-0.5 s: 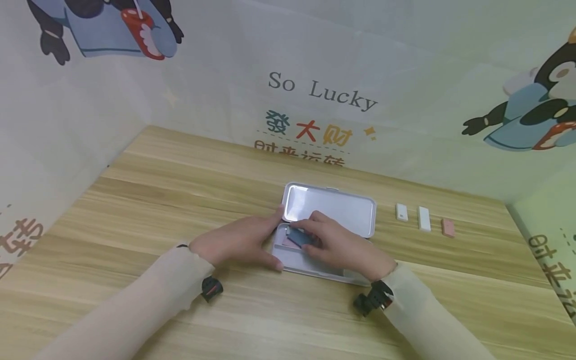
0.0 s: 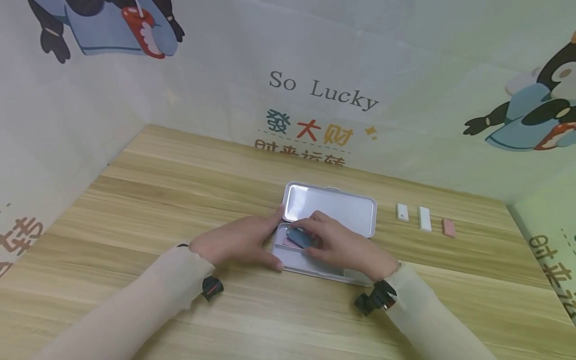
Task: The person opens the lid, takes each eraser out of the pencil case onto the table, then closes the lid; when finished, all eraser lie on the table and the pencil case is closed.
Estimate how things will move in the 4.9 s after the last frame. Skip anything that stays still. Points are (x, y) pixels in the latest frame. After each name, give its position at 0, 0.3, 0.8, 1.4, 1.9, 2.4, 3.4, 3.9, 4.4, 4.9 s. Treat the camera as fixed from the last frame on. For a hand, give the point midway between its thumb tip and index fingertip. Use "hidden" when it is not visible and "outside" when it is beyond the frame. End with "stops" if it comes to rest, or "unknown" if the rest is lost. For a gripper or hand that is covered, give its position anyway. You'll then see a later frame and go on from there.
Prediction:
blue eraser: (300, 238) (301, 238) (301, 237) (304, 237) (310, 237) (331, 233) (398, 236) (406, 245) stops
right hand: (290, 235) (292, 234) (292, 235) (294, 235) (300, 235) (321, 231) (383, 232) (390, 243) stops

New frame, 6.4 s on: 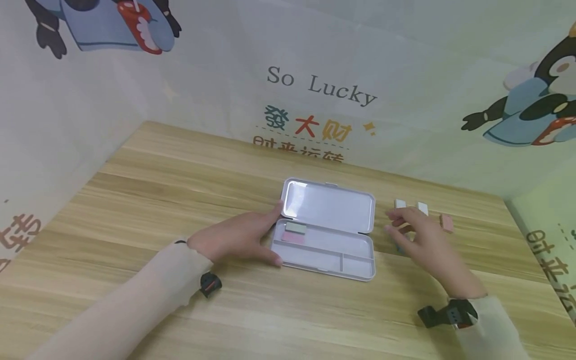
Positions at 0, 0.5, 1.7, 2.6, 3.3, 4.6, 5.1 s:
light purple-pink eraser: (293, 237) (293, 237) (293, 237) (290, 238) hidden (295, 233) (311, 235)
right hand: (371, 220) (321, 233) (289, 240) (284, 233) (282, 238) (288, 228) (304, 231)

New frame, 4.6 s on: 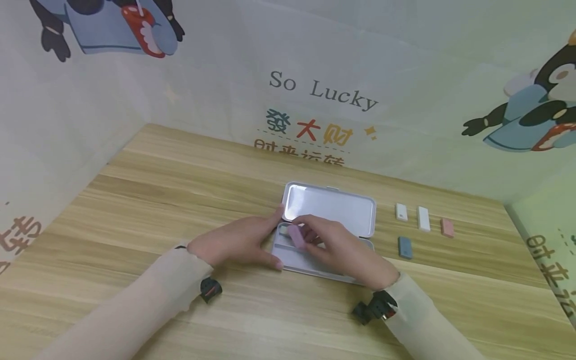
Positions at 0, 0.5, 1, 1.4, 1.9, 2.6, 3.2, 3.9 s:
light purple-pink eraser: (296, 236) (312, 238) (341, 239) (375, 237) (404, 240) (429, 248) (430, 255) (430, 255)
right hand: (289, 231) (305, 234) (333, 234) (362, 234) (391, 237) (413, 246) (414, 253) (415, 251)

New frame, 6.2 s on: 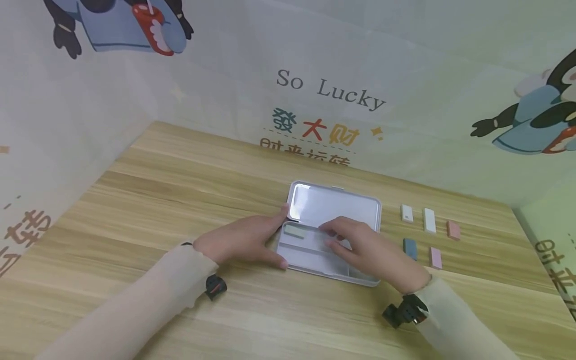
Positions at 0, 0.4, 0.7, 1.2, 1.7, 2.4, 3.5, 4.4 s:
right hand: (315, 233) (304, 233) (297, 234) (292, 233) (289, 231) (286, 236) (286, 238) (298, 232)

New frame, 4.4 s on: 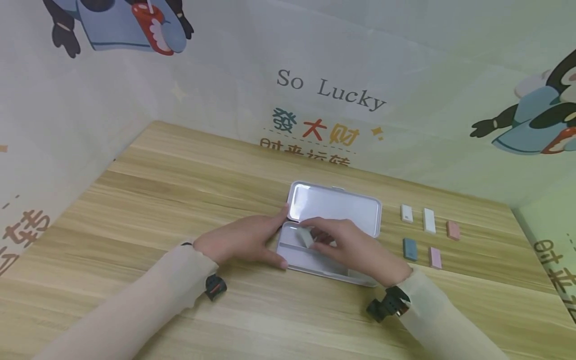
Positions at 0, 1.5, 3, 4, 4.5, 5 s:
pale green eraser: (305, 237) (411, 244) (456, 262) stops
right hand: (298, 232) (394, 238) (436, 254) (438, 256) (441, 243) (385, 208)

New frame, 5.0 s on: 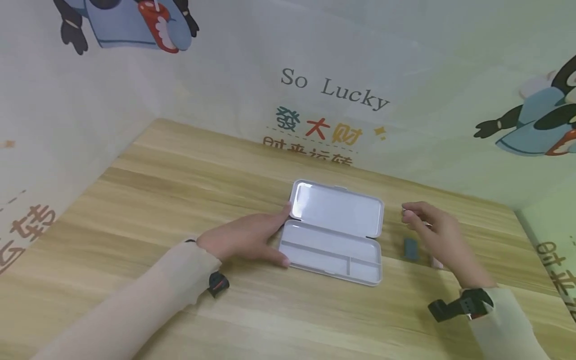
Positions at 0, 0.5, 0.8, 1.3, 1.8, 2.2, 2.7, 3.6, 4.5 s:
white hinged pencil case: (335, 230) (335, 230) (336, 228) (335, 228) (335, 228) (336, 230) (333, 245) stops
left hand: (284, 229) (286, 228) (285, 227) (284, 227) (284, 228) (286, 228) (285, 231) (287, 233) (297, 234)
right hand: (388, 208) (371, 199) (369, 199) (370, 199) (372, 198) (371, 203) (356, 233) (350, 249) (351, 249)

